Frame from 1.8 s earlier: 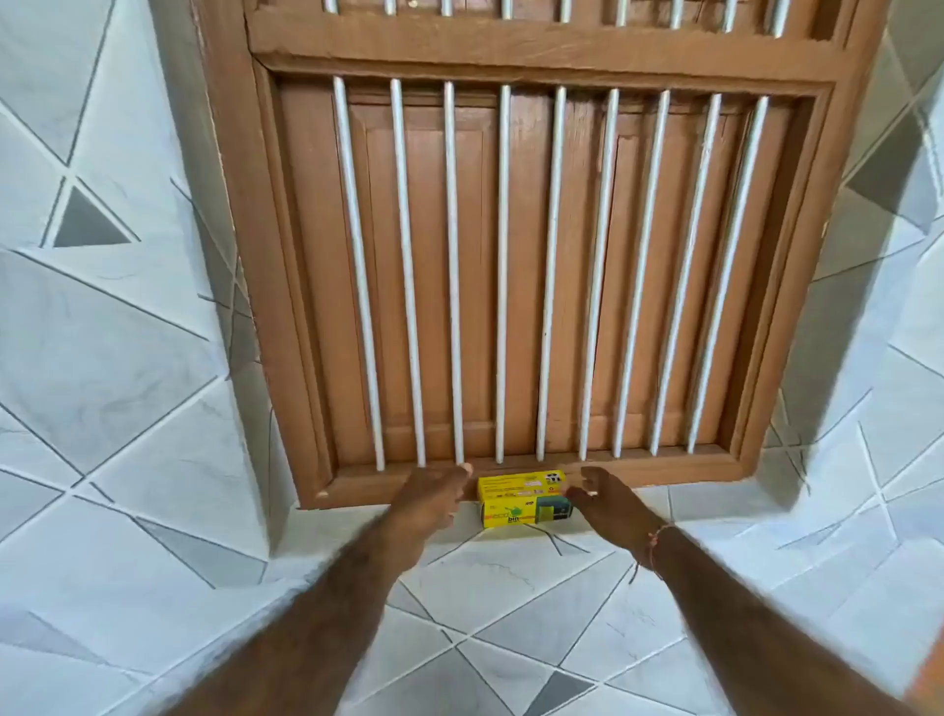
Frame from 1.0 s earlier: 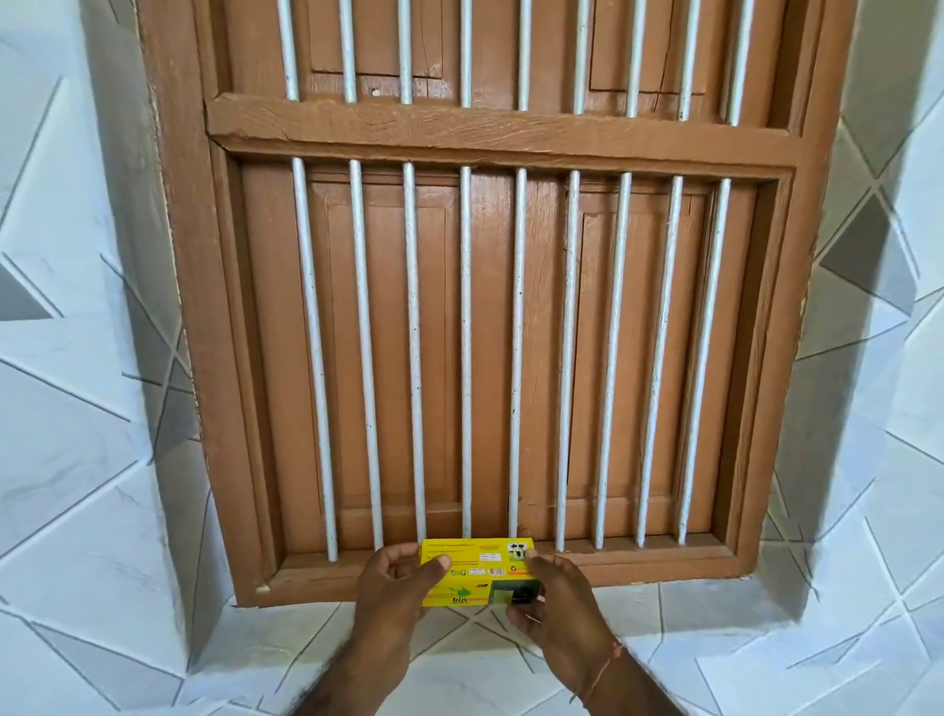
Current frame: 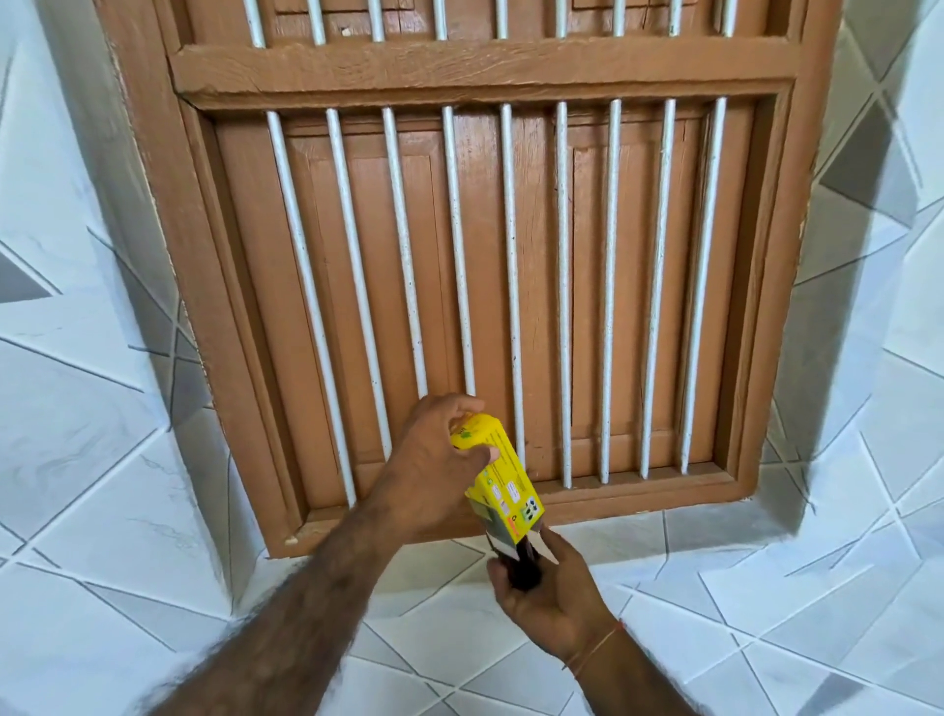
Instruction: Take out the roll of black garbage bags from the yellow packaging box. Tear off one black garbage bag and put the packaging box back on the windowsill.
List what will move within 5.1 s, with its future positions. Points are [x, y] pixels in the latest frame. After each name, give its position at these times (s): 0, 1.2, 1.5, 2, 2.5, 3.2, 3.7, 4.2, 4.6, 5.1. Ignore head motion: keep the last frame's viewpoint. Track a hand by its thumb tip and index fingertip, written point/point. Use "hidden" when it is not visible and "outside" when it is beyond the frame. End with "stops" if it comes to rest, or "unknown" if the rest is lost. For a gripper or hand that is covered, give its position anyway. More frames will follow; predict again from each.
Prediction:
yellow packaging box: [500, 480] [410, 545] [369, 555] stops
roll of black garbage bags: [522, 568] [520, 534] [509, 556] [527, 557] [575, 547] [570, 546] [589, 553] [581, 549] [588, 550] [570, 552]
black garbage bag: hidden hidden hidden [496, 531] [432, 530] [480, 576] [437, 579] [513, 582] [481, 589] [507, 603]
left hand: [488, 450]/[484, 405] [393, 531]/[386, 534] [493, 530]/[493, 521] [469, 493]/[488, 502] [319, 501]/[321, 506] [491, 511]/[477, 525] [403, 536]/[376, 549] [515, 537]/[511, 541] [485, 535]/[486, 537] [517, 524]/[524, 539]
right hand: [528, 525]/[501, 539] [548, 517]/[547, 514] [517, 523]/[525, 515] [499, 532]/[486, 538] [538, 539]/[533, 529] [533, 529]/[516, 523] [552, 528]/[542, 517] [542, 519]/[525, 510] [553, 533]/[540, 519] [527, 498]/[518, 503]

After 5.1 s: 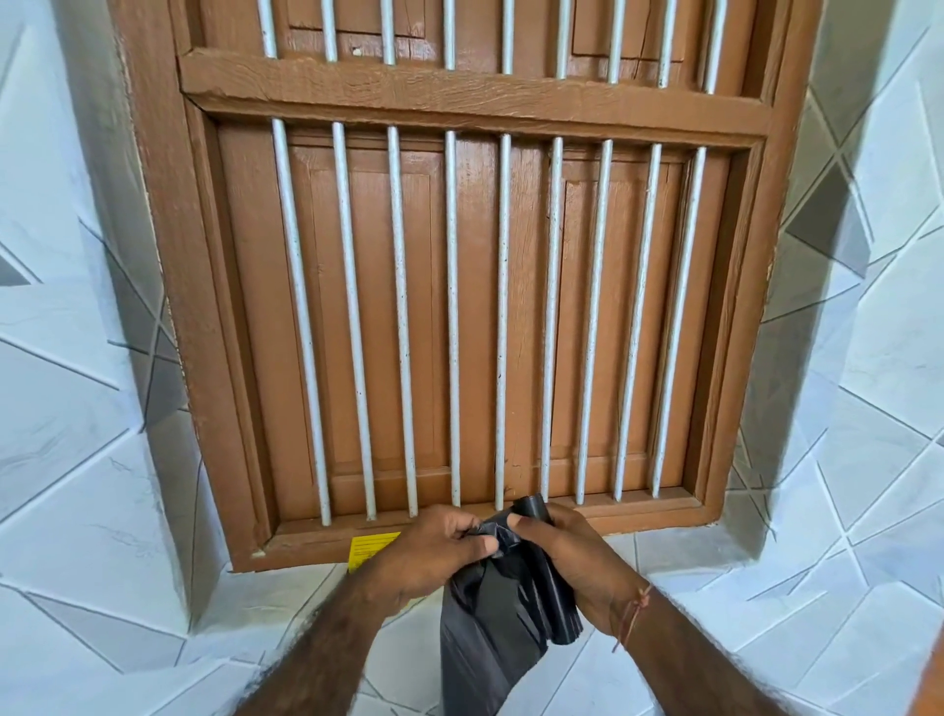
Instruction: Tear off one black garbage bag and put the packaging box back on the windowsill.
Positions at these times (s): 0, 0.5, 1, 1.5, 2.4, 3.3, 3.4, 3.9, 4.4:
yellow packaging box: [372, 551] [372, 551] [372, 551] [418, 544] [470, 532] [486, 534] [489, 532] [504, 531] [476, 531]
roll of black garbage bags: [547, 570] [548, 572] [597, 565] [544, 561] [519, 500] hidden hidden hidden hidden
black garbage bag: [484, 620] [488, 622] [388, 699] [396, 671] [423, 658] [443, 655] [441, 657] [428, 658] [392, 649]
left hand: [496, 540]/[502, 555] [505, 525]/[513, 556] [419, 610]/[413, 620] [430, 564]/[452, 539] [483, 577]/[465, 486] [505, 574]/[492, 474] [505, 574]/[499, 498] [501, 559]/[501, 518] [399, 529]/[398, 556]
right hand: [508, 515]/[498, 519] [515, 506]/[512, 524] [586, 497]/[587, 521] [550, 521]/[555, 521] [530, 465]/[535, 464] [505, 522]/[518, 480] [505, 524]/[513, 491] [509, 525]/[512, 514] [532, 517]/[538, 501]

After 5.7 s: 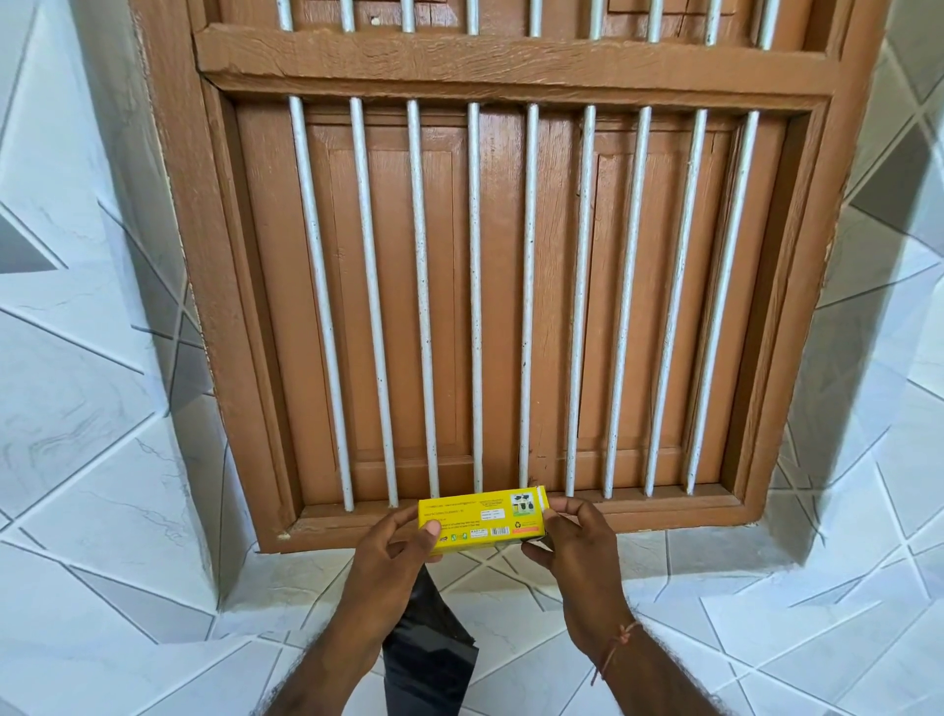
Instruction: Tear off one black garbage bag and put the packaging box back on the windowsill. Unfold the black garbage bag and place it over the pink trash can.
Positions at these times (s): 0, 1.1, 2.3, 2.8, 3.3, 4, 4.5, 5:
yellow packaging box: [482, 518] [478, 569] stops
black garbage bag: [428, 650] [424, 621] outside hidden hidden hidden hidden hidden
left hand: [438, 517]/[433, 503] [405, 447]/[428, 454] outside unknown
right hand: [550, 512]/[537, 508] [383, 695]/[402, 700] outside unknown

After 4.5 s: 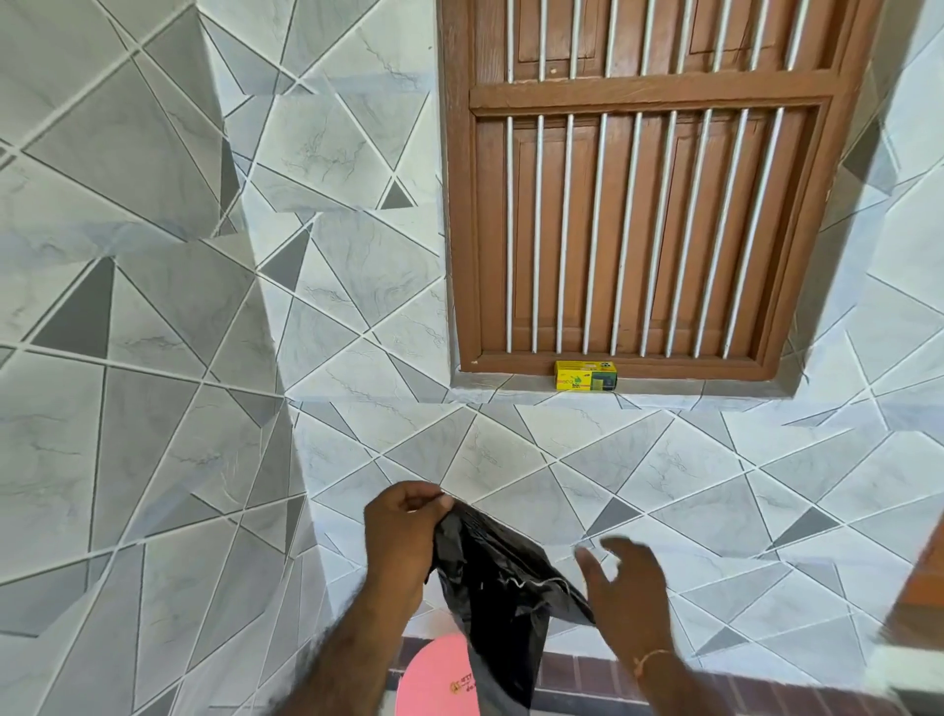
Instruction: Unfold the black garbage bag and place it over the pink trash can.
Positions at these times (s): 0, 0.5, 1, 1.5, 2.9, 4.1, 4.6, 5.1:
black garbage bag: [499, 598] [523, 614] [496, 589] [485, 567] [492, 579] hidden [522, 626] [517, 695]
left hand: [450, 503]/[446, 493] [368, 504]/[391, 491] [492, 541]/[494, 563] [399, 533]/[410, 525] [362, 555]/[383, 565] unknown
right hand: [573, 557]/[586, 555] [556, 524]/[555, 539] [506, 523]/[534, 536] [580, 541]/[587, 548] [628, 482]/[631, 486] unknown

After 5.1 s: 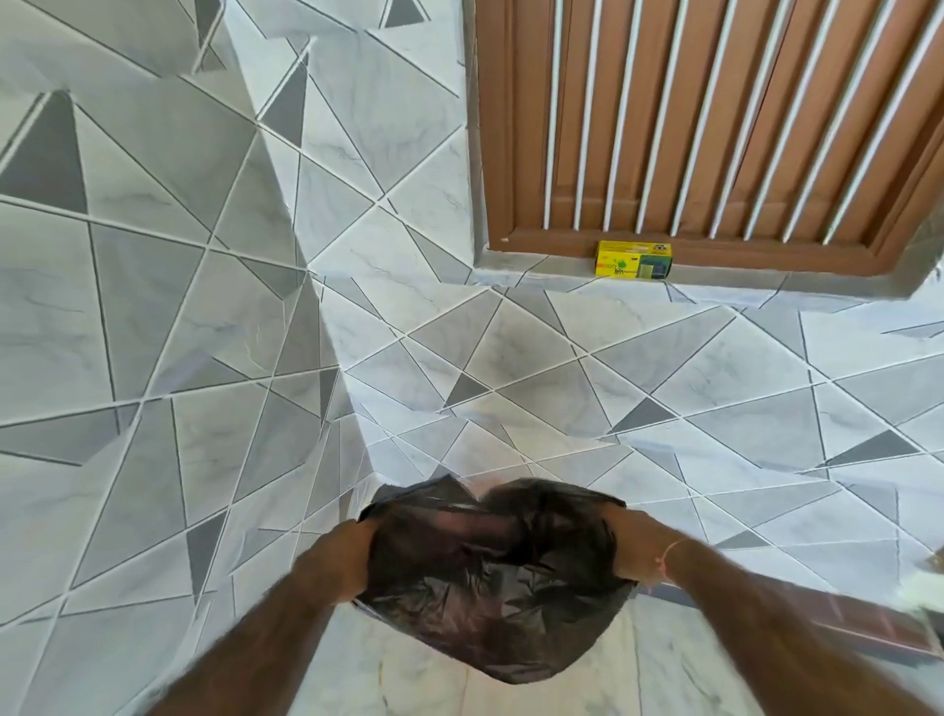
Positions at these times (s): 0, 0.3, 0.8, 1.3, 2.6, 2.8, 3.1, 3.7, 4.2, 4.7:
black garbage bag: [494, 573] [446, 516] [382, 436] [365, 421] [451, 528] [461, 539] [465, 520] [460, 587] [471, 546] [471, 544]
left hand: [376, 550]/[379, 514] [344, 479]/[344, 453] [291, 420]/[298, 410] [287, 426]/[286, 411] unknown
right hand: [611, 559]/[593, 518] [560, 474]/[556, 438] [483, 453]/[496, 408] [442, 452]/[449, 414] unknown

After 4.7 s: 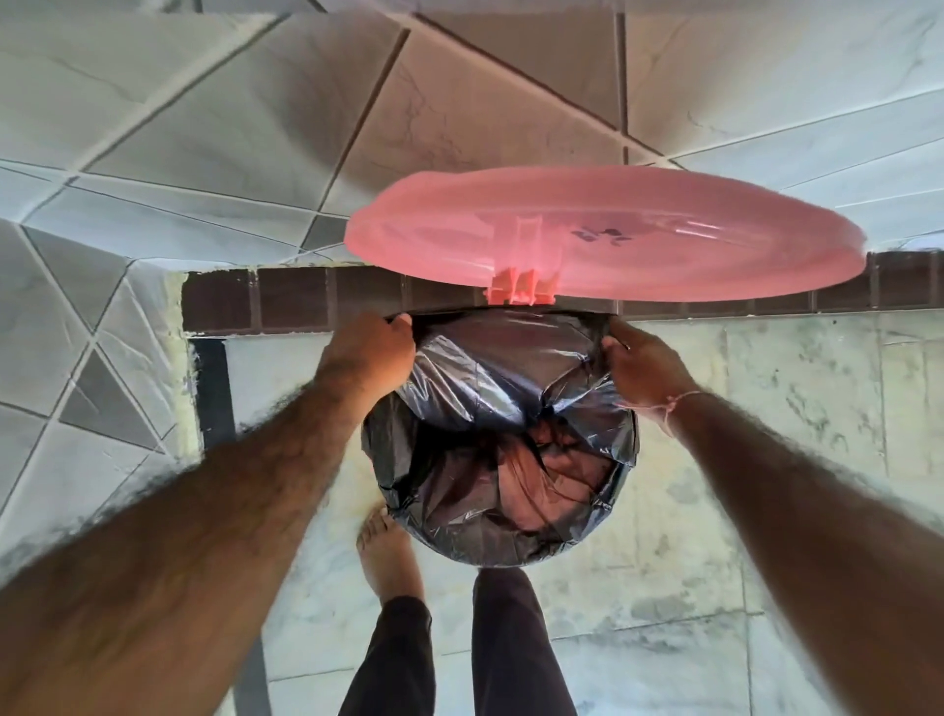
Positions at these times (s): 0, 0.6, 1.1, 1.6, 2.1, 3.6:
black garbage bag: [499, 433] [501, 437] [499, 441] [506, 441] [517, 446] [477, 582]
pink trash can lid: [602, 233] [602, 233] [602, 233] [602, 233] [602, 233] [549, 439]
left hand: [400, 316]/[387, 346] [358, 398]/[370, 397] [354, 448]/[372, 444] [317, 397]/[343, 390] [443, 394]/[459, 395] [335, 317]/[356, 354]
right hand: [605, 337]/[596, 326] [634, 422]/[623, 417] [670, 512]/[626, 465] [672, 418]/[663, 402] [557, 389]/[543, 373] [757, 370]/[707, 409]

